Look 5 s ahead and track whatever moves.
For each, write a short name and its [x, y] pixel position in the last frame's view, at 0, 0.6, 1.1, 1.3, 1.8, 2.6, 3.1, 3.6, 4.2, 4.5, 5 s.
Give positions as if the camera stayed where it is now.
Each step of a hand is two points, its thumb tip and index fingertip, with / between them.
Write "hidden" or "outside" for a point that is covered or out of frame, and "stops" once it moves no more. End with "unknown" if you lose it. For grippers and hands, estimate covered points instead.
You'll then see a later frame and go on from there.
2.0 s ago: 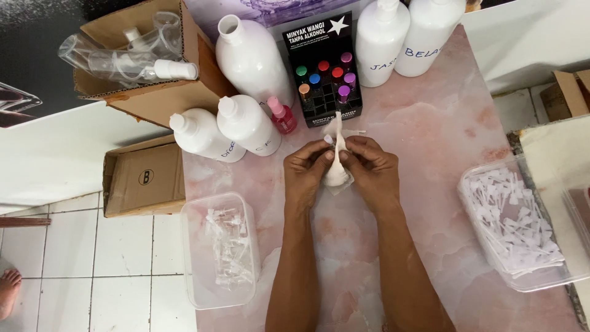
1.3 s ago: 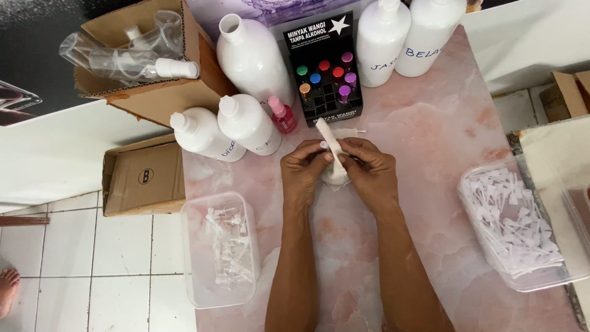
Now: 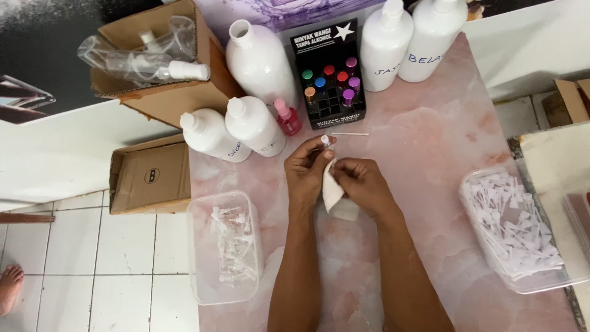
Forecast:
cream wiping cloth: [335, 191] [338, 224] stops
small clear vial with white sprayer: [326, 144] [334, 148] [332, 149] [330, 153] [335, 198] [214, 248] hidden hidden hidden hidden hidden
left hand: [334, 151]/[329, 139] [341, 152]/[334, 142] [340, 155]/[331, 144] [334, 159]/[328, 150] [336, 209]/[327, 192] [211, 253]/[209, 243] [197, 267]/[193, 255] [224, 267]/[218, 265] [415, 254]/[424, 243] outside outside
right hand: [332, 171]/[326, 172] [336, 155]/[334, 143] [337, 156]/[333, 148] [333, 160]/[331, 149] [338, 206]/[333, 192] [219, 260]/[226, 254] [220, 268]/[221, 250] [223, 257]/[217, 252] [429, 238]/[423, 234] outside outside

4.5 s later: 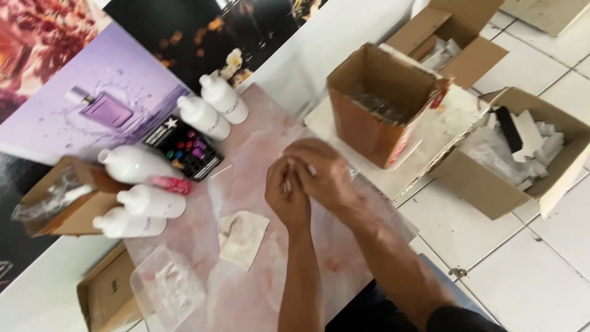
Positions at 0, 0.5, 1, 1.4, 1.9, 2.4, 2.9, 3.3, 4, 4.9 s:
small clear glass vial: hidden hidden hidden hidden [367, 50] [361, 44] [359, 42] [321, 53] [249, 187] [197, 206]
left hand: [290, 166]/[292, 158] [360, 88]/[364, 89] [356, 100]/[356, 97] [359, 100]/[360, 98] [376, 45]/[375, 41] [358, 41]/[361, 50] [356, 38]/[356, 41] [320, 57]/[324, 50] [249, 188]/[246, 176] [201, 202]/[195, 202]
right hand: [291, 157]/[283, 153] [391, 102]/[389, 102] [384, 102]/[379, 108] [388, 103]/[383, 110] [372, 90]/[373, 89] [375, 96]/[370, 94] [378, 111]/[382, 109] [367, 68]/[368, 70] [253, 179]/[239, 184] [217, 202]/[213, 199]

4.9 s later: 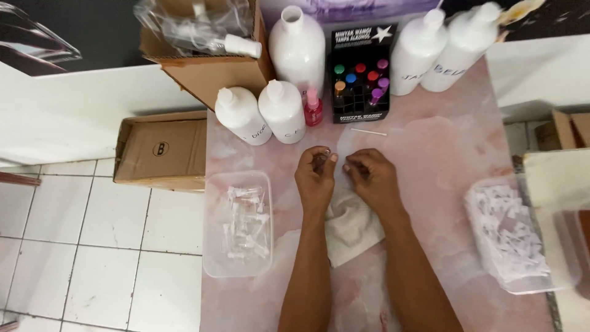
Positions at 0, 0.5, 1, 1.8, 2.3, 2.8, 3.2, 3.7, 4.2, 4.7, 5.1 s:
cream wiping cloth: [351, 229] [349, 226] [350, 197] [354, 189] [355, 195] [358, 173] [361, 171] [363, 169] [360, 175] stops
small clear glass vial: [324, 156] [324, 153] [327, 151] [335, 154] [338, 141] [342, 136] [348, 136] [354, 140] [349, 144] [350, 148] [356, 140]
left hand: [333, 155]/[326, 150] [337, 153]/[326, 147] [336, 153]/[327, 144] [343, 155]/[335, 144] [341, 143]/[334, 135] [351, 139]/[342, 127] [354, 141]/[349, 127] [361, 146]/[353, 133] [351, 149]/[351, 135] [356, 152]/[359, 140] [356, 145]/[353, 132]
right hand: [347, 167]/[346, 160] [354, 204]/[352, 191] [356, 163]/[354, 156] [354, 157]/[351, 151] [352, 150]/[346, 146] [358, 142]/[371, 124] [370, 131]/[371, 130] [375, 129]/[374, 124] [351, 147]/[353, 137] [356, 142]/[355, 137] [350, 147]/[354, 133]

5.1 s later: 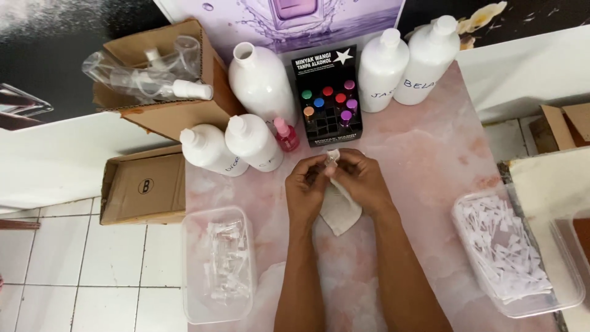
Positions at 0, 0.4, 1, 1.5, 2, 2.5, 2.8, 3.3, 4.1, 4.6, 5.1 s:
cream wiping cloth: [338, 199] [343, 191] [341, 196] [341, 195] [338, 195] [336, 191] [334, 191] [340, 190] stops
small clear glass vial: [330, 163] [322, 166] [327, 165] [329, 169] [326, 167] [320, 164] [312, 164] [314, 163] [326, 165] [322, 163] [320, 165]
left hand: [331, 168]/[326, 155] [328, 170]/[321, 157] [326, 169]/[332, 158] [337, 174]/[331, 162] [333, 169]/[328, 160] [328, 163]/[318, 157] [315, 163]/[311, 157] [312, 165]/[311, 161] [331, 169]/[322, 156] [329, 167]/[319, 156] [323, 166]/[320, 158]
right hand: [324, 171]/[328, 156] [355, 156]/[352, 152] [334, 167]/[334, 158] [336, 161]/[336, 157] [335, 157]/[331, 159] [335, 152]/[329, 159] [336, 160]/[329, 160] [342, 162]/[343, 161] [356, 144]/[335, 154] [336, 175]/[328, 157] [333, 173]/[331, 165]

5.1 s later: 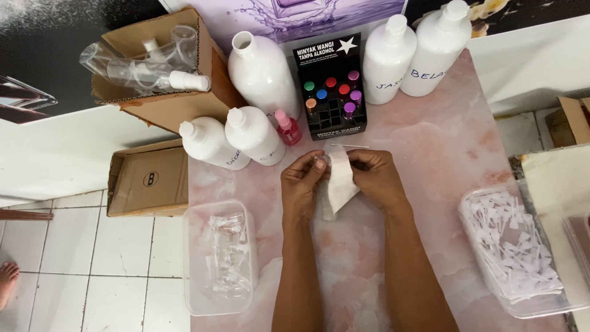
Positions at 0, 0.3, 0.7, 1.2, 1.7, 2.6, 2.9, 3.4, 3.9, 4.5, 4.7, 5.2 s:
small clear glass vial: [322, 160] [322, 155] [330, 158] hidden hidden hidden hidden [317, 159] [325, 159] [327, 156] [323, 155] [335, 158]
left hand: [324, 161]/[322, 153] [328, 158]/[320, 146] [334, 161]/[331, 149] [340, 170]/[336, 161] [331, 168]/[332, 160] [337, 168]/[338, 147] [334, 167]/[333, 146] [325, 160]/[314, 150] [332, 163]/[322, 150] [330, 159]/[324, 146] [325, 158]/[319, 143] [338, 166]/[334, 150]
right hand: [335, 168]/[333, 159] [335, 169]/[332, 159] [338, 155]/[337, 153] [353, 160]/[339, 155] [346, 162]/[337, 159] [344, 157]/[332, 154] [337, 161]/[332, 158] [332, 164]/[327, 153] [331, 164]/[326, 160] [336, 168]/[331, 174] [339, 164]/[337, 172] [348, 160]/[340, 153]

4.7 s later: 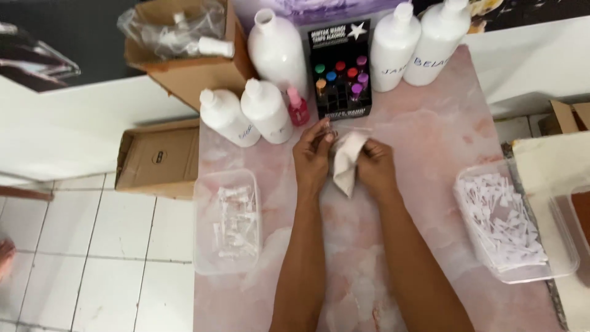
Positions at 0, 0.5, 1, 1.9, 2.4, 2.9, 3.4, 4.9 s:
cream wiping cloth: [348, 160] [349, 156] [348, 154] [340, 139] [357, 143] [343, 151] [352, 146] [355, 141]
left hand: [332, 134]/[327, 120] [343, 143]/[340, 128] [340, 140]/[343, 128] [337, 141]/[327, 129] [329, 136]/[320, 131] [335, 135]/[335, 135] [334, 136]/[336, 130] [341, 142]/[346, 135]
right hand: [345, 140]/[342, 147] [353, 138]/[346, 131] [349, 140]/[343, 133] [332, 146]/[337, 142] [378, 127]/[364, 131] [343, 148]/[338, 134] [353, 141]/[347, 146] [362, 132]/[352, 126]

